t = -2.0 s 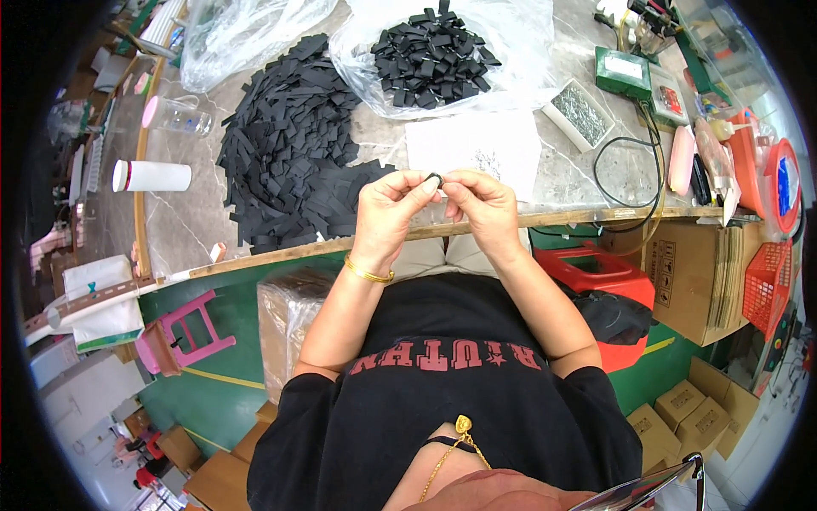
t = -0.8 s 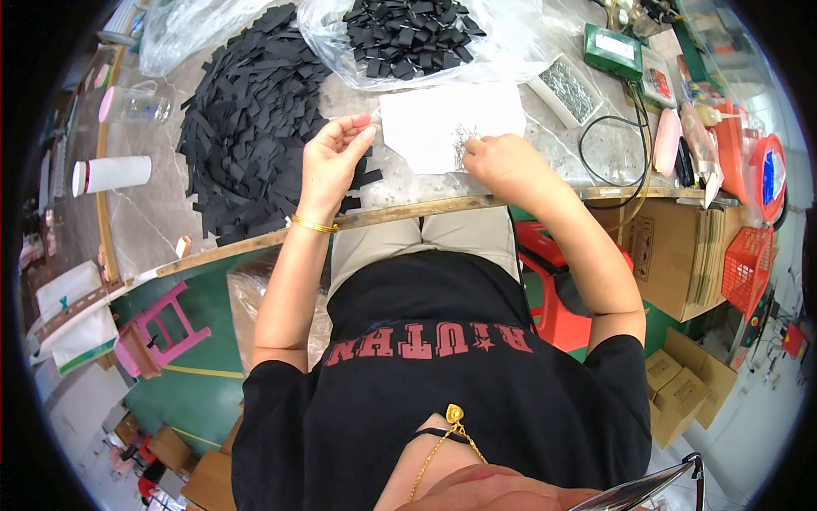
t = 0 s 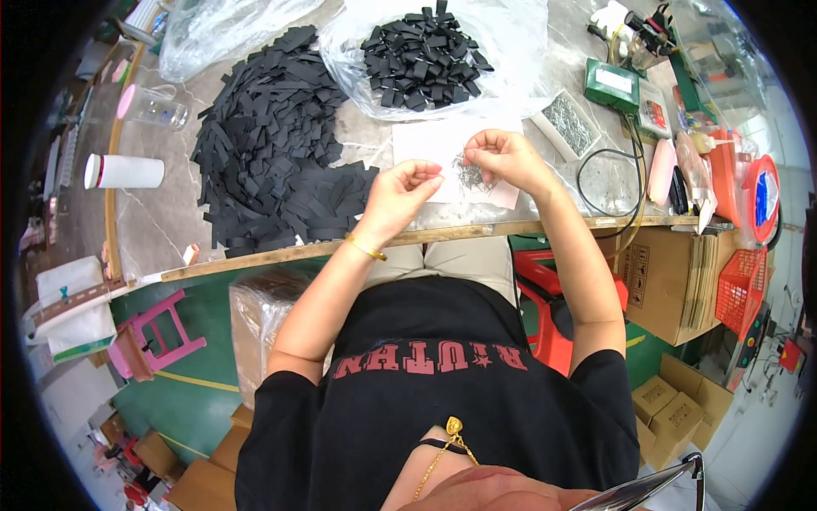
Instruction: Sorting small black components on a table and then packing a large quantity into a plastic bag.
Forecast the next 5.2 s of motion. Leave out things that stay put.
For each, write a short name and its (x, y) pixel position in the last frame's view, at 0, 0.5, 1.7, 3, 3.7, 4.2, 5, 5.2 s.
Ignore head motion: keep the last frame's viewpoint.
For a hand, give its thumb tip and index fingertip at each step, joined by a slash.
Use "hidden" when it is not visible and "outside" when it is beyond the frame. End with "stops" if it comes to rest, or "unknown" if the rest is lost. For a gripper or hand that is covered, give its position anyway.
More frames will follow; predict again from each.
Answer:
small metal safety pin: (465, 153) (458, 153) hidden (475, 171) (459, 170) (458, 165) (457, 155) (459, 152)
left hand: (438, 180)/(439, 170) (445, 164)/(445, 153) (475, 205)/(478, 202) (468, 179)/(469, 176) (455, 165)/(457, 161) (452, 171)/(452, 168) (452, 163)/(456, 159) (437, 160)/(444, 160)
right hand: (469, 156)/(467, 156) (467, 158)/(467, 155) (512, 182)/(512, 180) (479, 176)/(478, 174) (468, 181)/(468, 162) (466, 172)/(467, 160) (464, 151)/(462, 154) (466, 163)/(461, 154)

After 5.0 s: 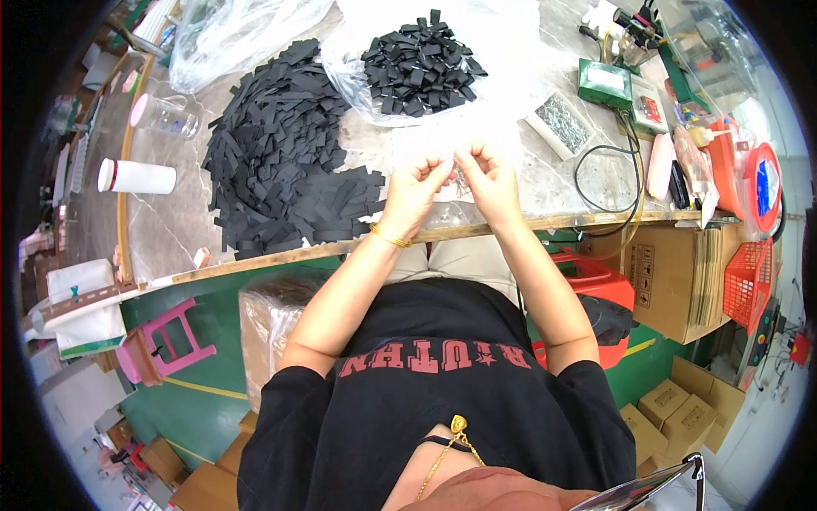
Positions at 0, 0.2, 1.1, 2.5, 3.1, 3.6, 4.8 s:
black fabric strip: hidden hidden hidden (347, 171) (379, 153) (386, 164) (372, 165)
small metal safety pin: (454, 157) (456, 154) (434, 188) (353, 159) (378, 169) (383, 174) hidden
left hand: (450, 166)/(454, 162) (436, 163)/(442, 163) (432, 193)/(433, 191) (342, 142)/(345, 137) (374, 164)/(376, 150) (377, 171)/(383, 163) (381, 176)/(374, 159)
right hand: (461, 153)/(459, 156) (463, 165)/(459, 156) (450, 194)/(443, 189) (378, 188)/(368, 181) (388, 174)/(389, 172) (396, 177)/(393, 173) (376, 151)/(378, 151)

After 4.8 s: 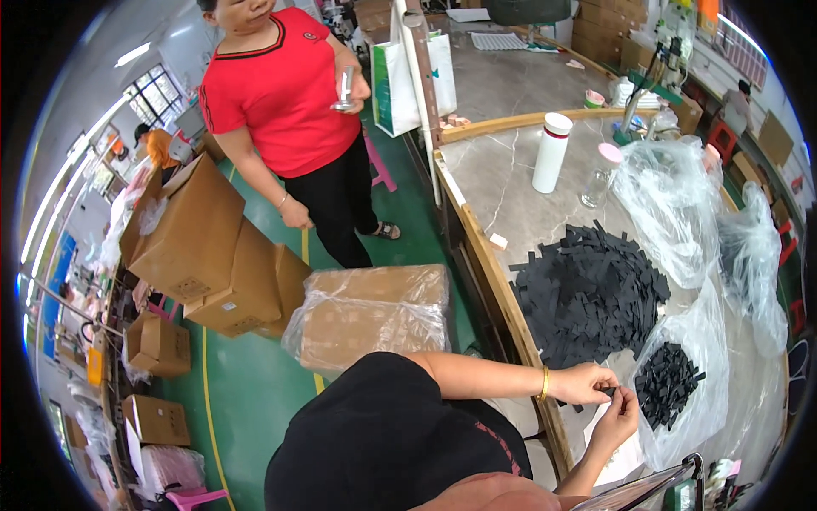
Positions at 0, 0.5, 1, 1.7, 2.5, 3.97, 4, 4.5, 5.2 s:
white paper sheet with pins: (620, 450) (620, 450) (620, 450) (620, 450) (620, 450) (620, 450) (620, 450) (620, 450) (608, 439)
black fabric strip: (610, 391) (613, 378) (605, 385) (591, 394) (587, 405) (591, 414) (592, 414) (598, 412) hidden
small metal safety pin: hidden hidden hidden (588, 402) (588, 406) (597, 420) (598, 420) (604, 414) hidden
left hand: (606, 401)/(613, 390) (608, 378)/(615, 376) (590, 355)/(594, 354) (589, 393)/(594, 389) (584, 401)/(591, 397) (590, 412)/(596, 409) (591, 412)/(597, 409) (595, 413)/(601, 409) (681, 383)/(690, 370)
right hand: (621, 391)/(619, 391) (619, 381)/(619, 378) (604, 386)/(606, 380) (589, 410)/(588, 407) (589, 411)/(588, 410) (598, 425)/(594, 424) (599, 425)/(594, 424) (605, 419)/(597, 418) (618, 482)/(619, 481)

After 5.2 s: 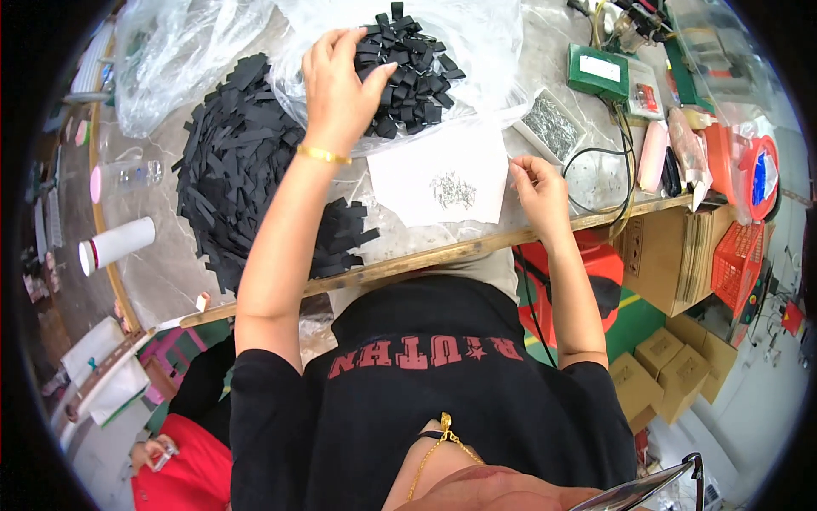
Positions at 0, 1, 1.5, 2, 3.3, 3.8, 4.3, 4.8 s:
white paper sheet with pins: (440, 176) (441, 192) (478, 184) (475, 198) (472, 188) stops
large clear plastic bag: hidden hidden outside outside outside hidden outside (123, 23)
left hand: (383, 64)/(366, 46) (390, 195)/(395, 188) (426, 159)/(437, 166) (432, 199)/(411, 166) (212, 91)/(205, 85) unknown
right hand: (515, 169)/(515, 163) (487, 195)/(477, 192) (535, 185)/(521, 183) (517, 196)/(526, 183) outside (229, 15)/(223, 16) outside (202, 83)/(198, 100)

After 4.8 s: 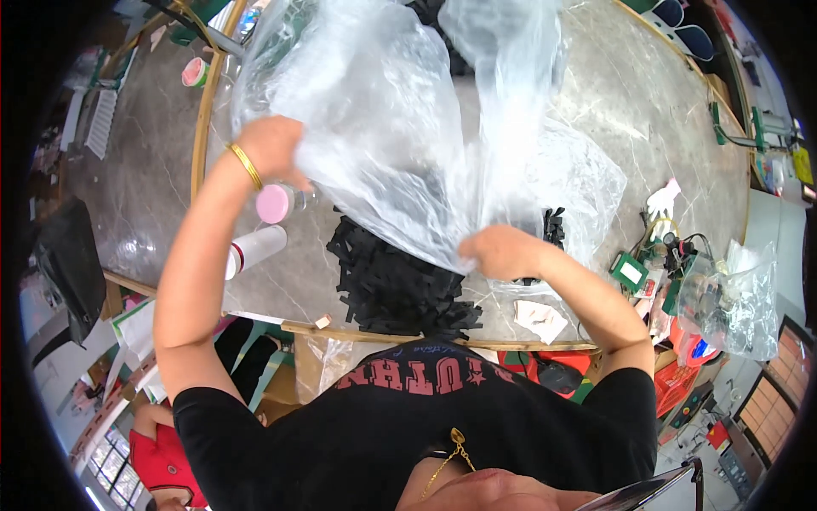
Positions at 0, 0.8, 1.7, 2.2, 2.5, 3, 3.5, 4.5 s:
large heap of black strips: (398, 278) (398, 278) (404, 262) (419, 249) (449, 98) (428, 111) stops
left hand: (300, 183)/(299, 137) (361, 286)/(321, 282) (403, 259)/(396, 253) (411, 222)/(411, 212) (439, 39)/(434, 51) (380, 109)/(364, 96) (343, 165)/(342, 167) (392, 243)/(385, 221)
right hand: (483, 260)/(463, 254) (433, 238)/(455, 192) (420, 253)/(428, 224) (442, 220)/(442, 193) (460, 43)/(453, 54) (453, 61)/(450, 47) (385, 137)/(380, 135) (397, 253)/(391, 220)

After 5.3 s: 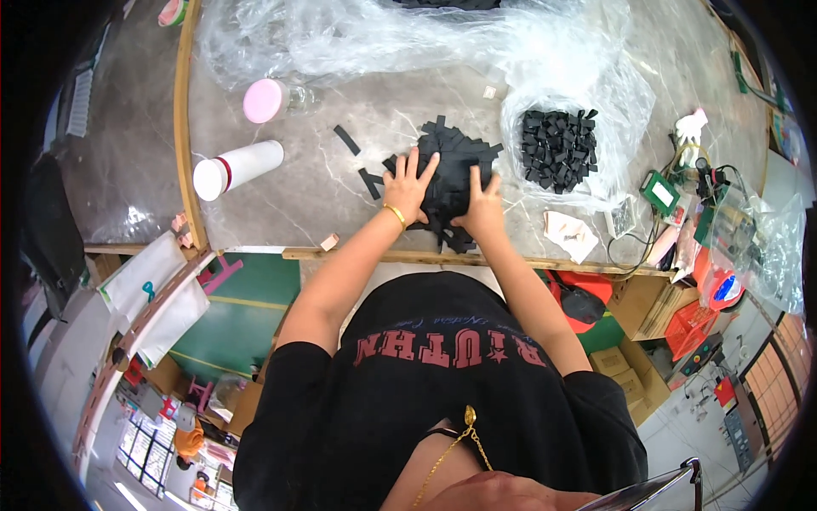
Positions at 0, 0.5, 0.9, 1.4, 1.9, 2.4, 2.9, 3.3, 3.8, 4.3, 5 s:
bunch of black strips: (447, 179) (435, 182) (468, 68) hidden hidden hidden hidden hidden hidden hidden hidden
small handful of black strips: hidden hidden hidden (434, 129) (419, 196) (439, 214) (439, 203) (444, 201) (449, 130) hidden hidden
left hand: (424, 216)/(437, 155) (428, 195)/(436, 165) (457, 87)/(467, 37) (429, 15)/outside (408, 214)/(405, 184) (420, 226)/(403, 183) (425, 237)/(412, 177) (436, 213)/(434, 192) (434, 127)/(441, 110) (441, 51)/(405, 11) (270, 147)/(237, 153)
right hand: (459, 225)/(477, 167) (447, 195)/(439, 168) (483, 87)/(473, 41) outside (426, 221)/(415, 180) (460, 234)/(465, 181) (466, 225)/(442, 174) (450, 217)/(441, 191) (462, 128)/(450, 112) outside (301, 110)/(299, 69)

